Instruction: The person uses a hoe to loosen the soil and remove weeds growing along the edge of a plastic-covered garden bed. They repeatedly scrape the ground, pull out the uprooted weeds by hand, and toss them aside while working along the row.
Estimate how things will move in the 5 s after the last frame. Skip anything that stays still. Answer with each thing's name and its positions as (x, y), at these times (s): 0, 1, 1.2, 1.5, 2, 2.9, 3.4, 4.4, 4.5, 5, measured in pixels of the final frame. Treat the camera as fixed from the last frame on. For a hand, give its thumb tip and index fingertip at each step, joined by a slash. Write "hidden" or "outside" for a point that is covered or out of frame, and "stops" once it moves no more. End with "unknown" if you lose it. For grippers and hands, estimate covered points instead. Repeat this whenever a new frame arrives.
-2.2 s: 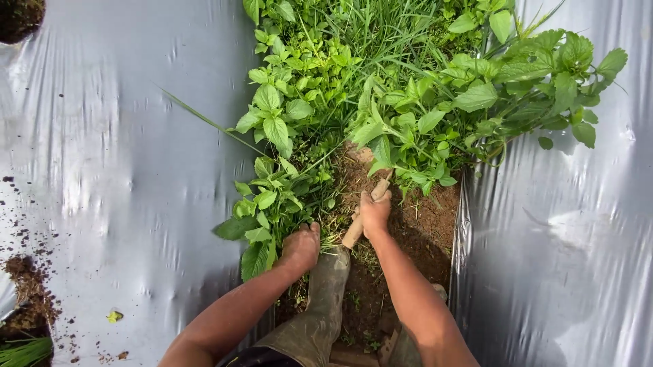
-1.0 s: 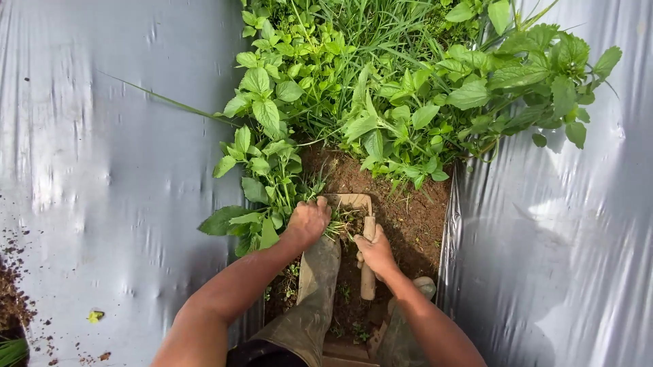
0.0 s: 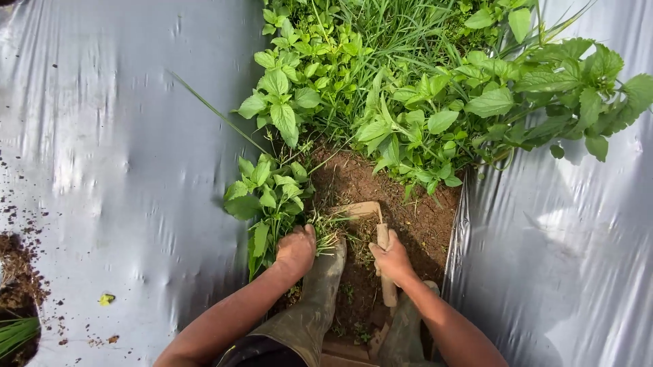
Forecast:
small wooden-handled hoe: (383, 232) (379, 190) (376, 205) (356, 184) (366, 204) (425, 231) (425, 237) stops
large bundle of leafy weeds: (273, 204) (282, 218) (279, 217) (279, 214) (277, 216) (278, 141) (275, 164) (254, 190) stops
left hand: (307, 247)/(305, 244) (308, 254)/(306, 243) (306, 255)/(304, 243) (306, 255)/(304, 242) (307, 251)/(306, 240) (326, 160)/(334, 150) (303, 203)/(315, 202) (275, 235)/(282, 233) stops
right hand: (372, 245)/(384, 235) (361, 196)/(369, 197) (365, 213)/(372, 209) (346, 195)/(356, 191) (357, 215)/(366, 207) (411, 234)/(421, 238) (361, 253)/(365, 238) (343, 203)/(348, 181) (328, 199)/(331, 181) (333, 191)/(341, 203)

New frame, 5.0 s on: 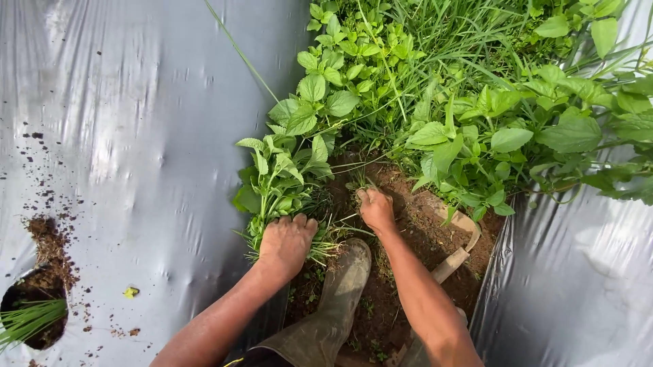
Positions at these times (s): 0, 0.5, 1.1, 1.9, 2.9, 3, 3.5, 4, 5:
small wooden-handled hoe: (456, 259) (456, 259) (456, 259) (456, 259) (456, 259) (456, 259) hidden hidden (429, 286)
large bundle of leafy weeds: (281, 194) (281, 190) (282, 188) (360, 234) outside outside outside outside hidden
left hand: (298, 238)/(304, 236) (300, 231)/(305, 231) (301, 231)/(306, 229) (381, 274)/(357, 208) outside outside outside outside outside/(232, 361)
right hand: (360, 195)/(367, 209) (360, 195)/(363, 197) (362, 226)/(368, 226) (444, 265)/(445, 245) outside outside outside outside (392, 351)/(401, 333)

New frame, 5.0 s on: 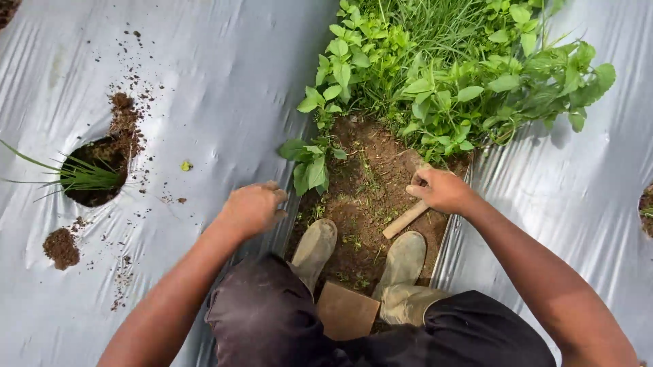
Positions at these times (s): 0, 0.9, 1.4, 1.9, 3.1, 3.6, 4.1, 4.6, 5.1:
small wooden-handled hoe: (420, 202) (419, 198) (401, 179) (420, 168) (372, 160) (365, 174) (398, 160) (403, 166) (407, 166)
small bunch of broad-leaved weeds: (310, 163) (295, 164) (297, 164) (296, 163) (292, 155) (302, 158) (296, 151) (292, 152) (300, 186)
left hand: (284, 219)/(279, 209) (351, 161)/(339, 165) (353, 159)/(341, 171) (343, 170)/(334, 179) (331, 159)/(326, 164) (339, 170)/(329, 180) (333, 131)/(333, 119) (324, 143)/(322, 147) (330, 194)/(335, 192)
right hand: (406, 193)/(410, 191) (415, 192)/(420, 191) (399, 171)/(403, 170) (413, 160)/(418, 160) (372, 153)/(378, 153) (368, 171)/(372, 165) (390, 152)/(397, 152) (395, 160)/(403, 159) (400, 160)/(407, 160)

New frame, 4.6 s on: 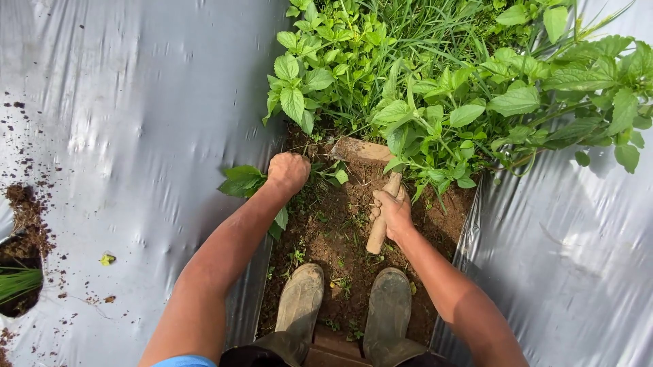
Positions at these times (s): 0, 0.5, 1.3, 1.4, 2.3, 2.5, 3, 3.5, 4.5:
small wooden-handled hoe: (394, 181) (399, 183) (400, 186) (399, 188) (398, 195) (399, 193) (400, 196) stops
small bunch of broad-leaved weeds: (255, 189) (265, 232) (276, 218) (263, 209) (262, 248) (263, 254) (272, 275) (272, 299) (356, 225)
left hand: (295, 169)/(294, 173) (303, 233)/(312, 228) (297, 164)/(295, 169) (296, 160)/(296, 163) (296, 255)/(301, 253) (295, 230)/(303, 208) (304, 230)/(298, 234) (293, 203)/(299, 194) (324, 236)/(322, 215)
right hand: (375, 191)/(384, 189) (381, 193)/(389, 191) (382, 198)/(390, 194) (381, 198)/(389, 194) (382, 201)/(390, 199) (381, 202)/(389, 200) (382, 205)/(391, 204) (383, 206)/(391, 204) (390, 207)/(395, 207)

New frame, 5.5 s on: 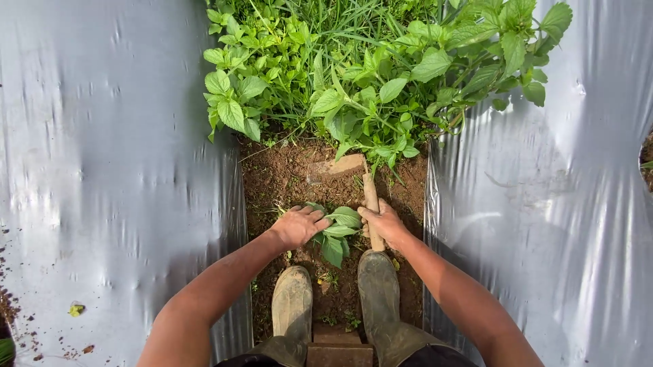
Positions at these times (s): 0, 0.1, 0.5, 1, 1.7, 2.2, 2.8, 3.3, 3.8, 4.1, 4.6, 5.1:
small wooden-handled hoe: (368, 185) (369, 183) (367, 184) (367, 183) (332, 185) outside outside outside outside outside outside outside
small bunch of broad-leaved weeds: (335, 230) (348, 224) (320, 236) (343, 238) (251, 260) outside outside hidden hidden hidden hidden hidden
tall leafy weed plant: (477, 61) (477, 61) (477, 61) (477, 61) (477, 61) (477, 61) (477, 61) (477, 61) (477, 61) (477, 61) (473, 64) (351, 105)
left hand: (309, 232)/(327, 224) (314, 231)/(339, 217) (292, 235)/(309, 227) (312, 236)/(332, 237) (253, 280)/(244, 254) outside outside outside outside (417, 326)/(454, 315) (485, 177)/(543, 136) (406, 148)/(407, 115)
right hand: (360, 210)/(367, 208) (363, 214)/(368, 212) (364, 218)/(367, 213) (360, 216)/(370, 212) (331, 233)/(338, 211) outside outside outside outside outside (647, 231)/outside (552, 183)/(572, 178)

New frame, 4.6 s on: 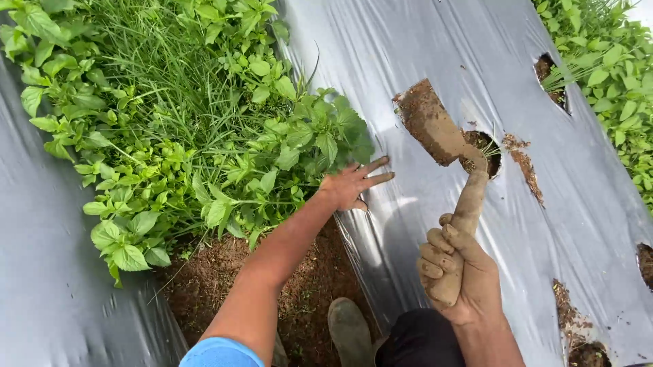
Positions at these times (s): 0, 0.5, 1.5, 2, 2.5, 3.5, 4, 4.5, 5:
small wooden-handled hoe: (473, 186) (419, 166) (310, 162) (305, 148) (314, 149) (310, 144) (315, 172) (311, 179) (302, 163)
tall leafy weed plant: (321, 138) (249, 192) (243, 209) (237, 216) (240, 215) (242, 222) (242, 226) (244, 231) (240, 225)
left hand: (369, 212)/(391, 169) (308, 209)/(299, 181) (291, 213)/(289, 203) (288, 220)/(288, 205) (295, 223)/(285, 210) (267, 241)/(293, 223) (266, 238)/(284, 215) (261, 240)/(284, 221) (259, 237)/(286, 221)
right hand: (446, 234)/(451, 228) (385, 223)/(398, 212) (318, 190)/(330, 173) (318, 182)/(328, 161) (324, 185)/(337, 166) (321, 181)/(334, 166) (324, 197)/(339, 182) (324, 206)/(338, 195) (316, 200)/(327, 180)

